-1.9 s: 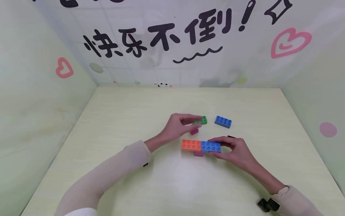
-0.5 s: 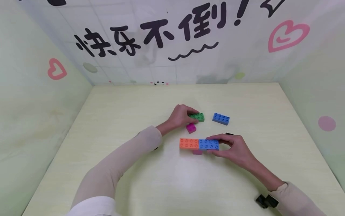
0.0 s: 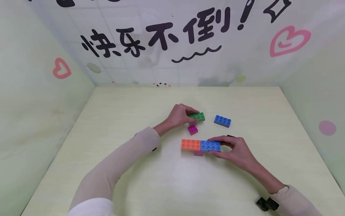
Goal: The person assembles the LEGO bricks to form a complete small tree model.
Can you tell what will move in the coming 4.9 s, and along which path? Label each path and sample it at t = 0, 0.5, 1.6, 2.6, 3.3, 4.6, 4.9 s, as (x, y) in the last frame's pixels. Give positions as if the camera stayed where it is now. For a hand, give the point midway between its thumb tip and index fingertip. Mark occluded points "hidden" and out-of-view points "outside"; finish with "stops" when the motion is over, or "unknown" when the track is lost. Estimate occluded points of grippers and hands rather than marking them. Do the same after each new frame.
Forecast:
green 2x4 brick: (197, 117) (196, 123) (198, 141) stops
left hand: (200, 118) (198, 124) (201, 144) stops
right hand: (212, 148) (212, 146) (213, 146) (208, 143) (208, 144) (231, 139) (239, 137)

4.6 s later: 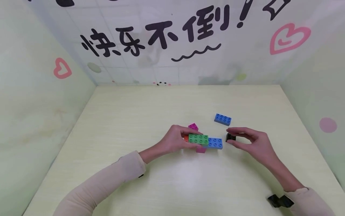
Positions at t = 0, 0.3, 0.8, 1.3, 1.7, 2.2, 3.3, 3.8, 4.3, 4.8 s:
black 2x2 brick: (231, 138) (231, 138) (230, 138) (230, 138) (226, 133) (217, 137) (213, 141) stops
right hand: (232, 137) (239, 135) (236, 137) (235, 138) (233, 135) (223, 138) (215, 142) stops

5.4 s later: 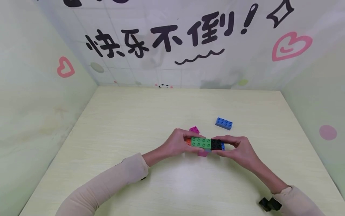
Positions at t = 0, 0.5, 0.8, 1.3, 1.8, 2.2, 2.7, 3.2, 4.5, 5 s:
blue 2x4 brick: (224, 124) (224, 124) (224, 124) (224, 123) (219, 122) (210, 138) (207, 141) stops
right hand: (215, 146) (230, 126) (230, 121) (229, 125) (226, 125) (218, 141) (214, 144) stops

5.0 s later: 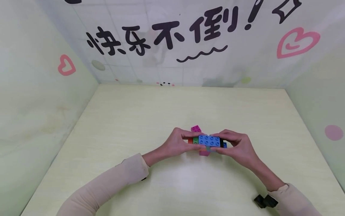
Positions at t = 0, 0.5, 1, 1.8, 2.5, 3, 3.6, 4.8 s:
magenta 2x2 brick: (196, 129) (196, 129) (196, 129) (196, 129) (199, 123) (211, 133) (211, 137) (211, 139)
left hand: (205, 142) (205, 142) (197, 124) (199, 129) (200, 123) (213, 133) (214, 138) (213, 141)

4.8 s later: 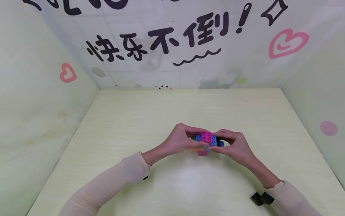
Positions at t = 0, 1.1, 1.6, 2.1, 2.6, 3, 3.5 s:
left hand: (209, 140) (208, 140) (208, 141) (207, 139) (187, 145) stops
right hand: (212, 144) (212, 144) (213, 144) (226, 147) stops

